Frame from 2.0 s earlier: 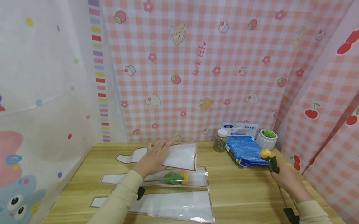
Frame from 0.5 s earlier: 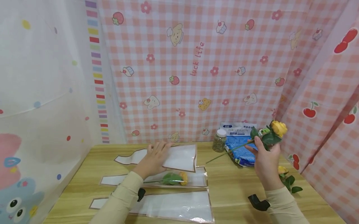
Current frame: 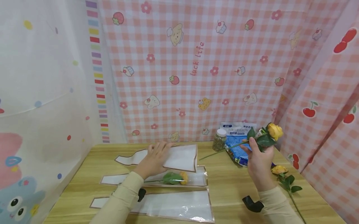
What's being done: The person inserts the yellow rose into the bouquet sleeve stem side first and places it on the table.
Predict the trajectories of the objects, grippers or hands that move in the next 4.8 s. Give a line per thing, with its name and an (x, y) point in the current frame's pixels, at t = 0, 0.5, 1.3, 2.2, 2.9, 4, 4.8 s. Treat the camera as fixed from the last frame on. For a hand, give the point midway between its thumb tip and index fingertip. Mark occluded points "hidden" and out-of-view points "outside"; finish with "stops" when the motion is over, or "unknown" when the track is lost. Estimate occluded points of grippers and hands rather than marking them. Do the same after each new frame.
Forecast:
yellow rose with stem: (251, 141) (242, 141) (235, 144) (228, 146) (224, 147) (211, 149) (202, 150)
right hand: (252, 132) (245, 133) (245, 136) (247, 138) (244, 141) (228, 144) (218, 145)

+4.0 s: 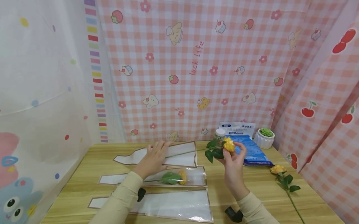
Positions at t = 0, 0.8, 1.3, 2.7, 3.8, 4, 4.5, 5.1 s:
yellow rose with stem: (210, 149) (201, 150) (199, 151) (190, 155) (183, 157) (183, 157) (179, 158) (177, 158)
right hand: (227, 144) (217, 145) (212, 146) (205, 151) (200, 154) (200, 156) (198, 156) (196, 154)

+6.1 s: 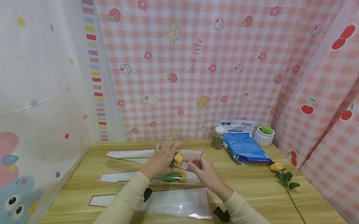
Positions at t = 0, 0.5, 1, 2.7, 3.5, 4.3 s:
yellow rose with stem: (174, 161) (174, 152) stops
clear bouquet sleeve: (160, 157) (161, 152) (163, 150) (166, 153) stops
clear bouquet sleeve: (161, 202) (161, 202) (161, 202) (161, 202) (158, 210) (154, 211)
left hand: (178, 154) (158, 148) (135, 152) (169, 197) (171, 211) (172, 215)
right hand: (186, 161) (196, 147) (197, 142) (241, 173) (202, 202) (197, 196)

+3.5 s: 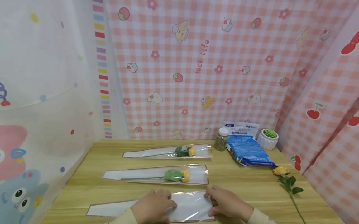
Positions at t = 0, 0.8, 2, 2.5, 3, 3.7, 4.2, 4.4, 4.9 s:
clear bouquet sleeve: (160, 208) (157, 210) (155, 203) (155, 205) (156, 204) (157, 202) (158, 193) (163, 195) (165, 194)
left hand: (173, 210) (174, 214) (186, 194) (188, 191) (186, 190) (187, 194) (186, 186) stops
right hand: (204, 202) (200, 196) (192, 198) (197, 199) (201, 192) (194, 189) (200, 186) (200, 188) (198, 185)

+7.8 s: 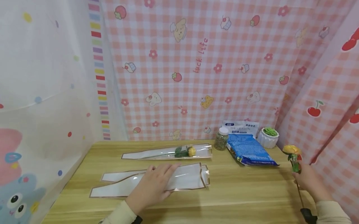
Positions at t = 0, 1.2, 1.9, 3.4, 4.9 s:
yellow rose with stem: hidden (283, 143) (267, 140) (237, 154) (216, 164)

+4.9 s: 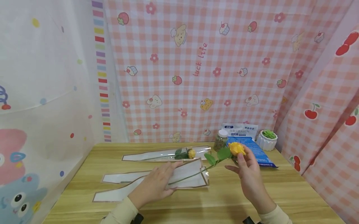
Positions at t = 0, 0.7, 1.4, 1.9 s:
yellow rose with stem: (215, 164) (204, 170) (191, 177) (188, 179)
right hand: (235, 146) (219, 158) (210, 170) (207, 173)

